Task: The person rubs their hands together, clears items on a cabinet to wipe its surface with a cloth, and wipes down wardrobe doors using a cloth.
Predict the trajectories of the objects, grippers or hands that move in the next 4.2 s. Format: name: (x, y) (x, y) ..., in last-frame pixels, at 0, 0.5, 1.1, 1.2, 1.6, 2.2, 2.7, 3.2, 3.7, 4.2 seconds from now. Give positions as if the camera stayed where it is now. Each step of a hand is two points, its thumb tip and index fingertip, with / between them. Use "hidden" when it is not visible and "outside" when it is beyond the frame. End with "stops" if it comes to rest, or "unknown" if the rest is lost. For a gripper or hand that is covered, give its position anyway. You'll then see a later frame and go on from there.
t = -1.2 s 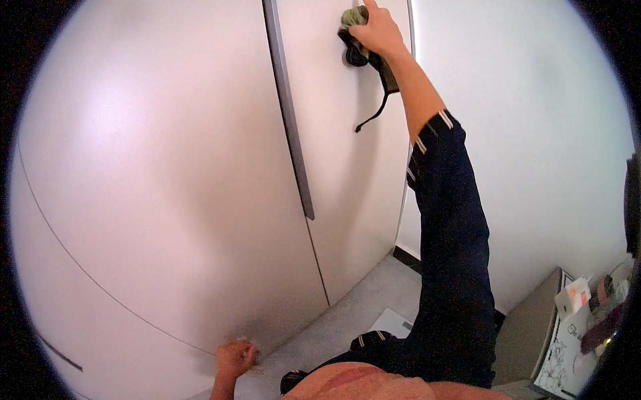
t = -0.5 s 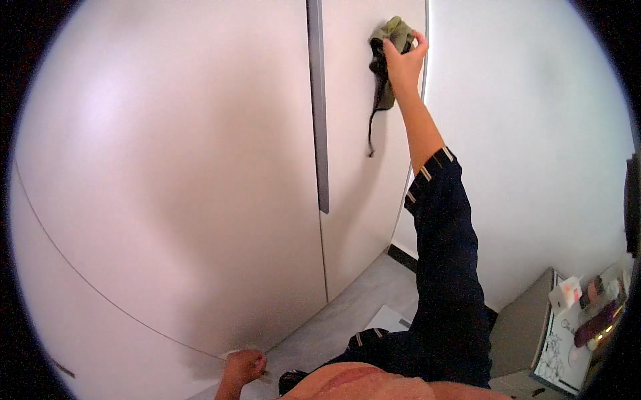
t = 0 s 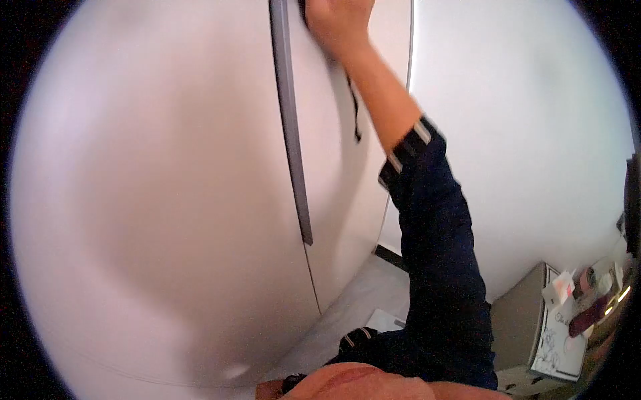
green and black cloth: (320, 38) (348, 208) (353, 258) (352, 250) (353, 236) (355, 241) (338, 274) (337, 277) (358, 273) (378, 269)
left hand: (289, 374)/(287, 372) (295, 385)/(295, 384) outside outside (282, 392)/(283, 390) (290, 395)/(289, 395) (287, 392)/(286, 392) (293, 387)/(292, 386) (292, 382)/(291, 386) (301, 393)/(301, 394)
right hand: outside (404, 104)/(411, 92) (358, 250)/(363, 250) (354, 241)/(363, 240) (351, 234)/(360, 229) (355, 244)/(359, 240) (345, 268)/(349, 264) (343, 264)/(345, 261) (309, 322)/(305, 322) (370, 264)/(371, 260)

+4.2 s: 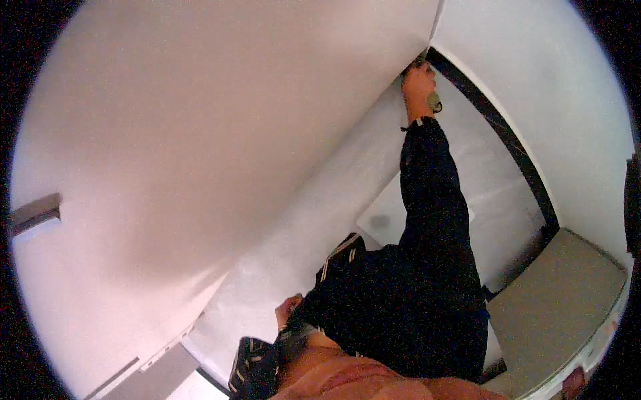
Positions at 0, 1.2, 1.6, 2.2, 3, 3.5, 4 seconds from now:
green and black cloth: (427, 86) (303, 124) (338, 175) (237, 247) (275, 107) (429, 107) (529, 52)
crumpled grey cloth: hidden (250, 288) (260, 278) (248, 293) (275, 280) (313, 265) (294, 261)
left hand: (299, 300)/(299, 300) (239, 281)/(241, 279) (251, 266)/(252, 260) (232, 287)/(246, 267) (272, 273)/(273, 263) (307, 257)/(307, 250) (285, 256)/(287, 251)
right hand: (412, 76)/(414, 68) (310, 129)/(313, 108) (341, 165)/(337, 151) (230, 247)/(220, 225) unknown

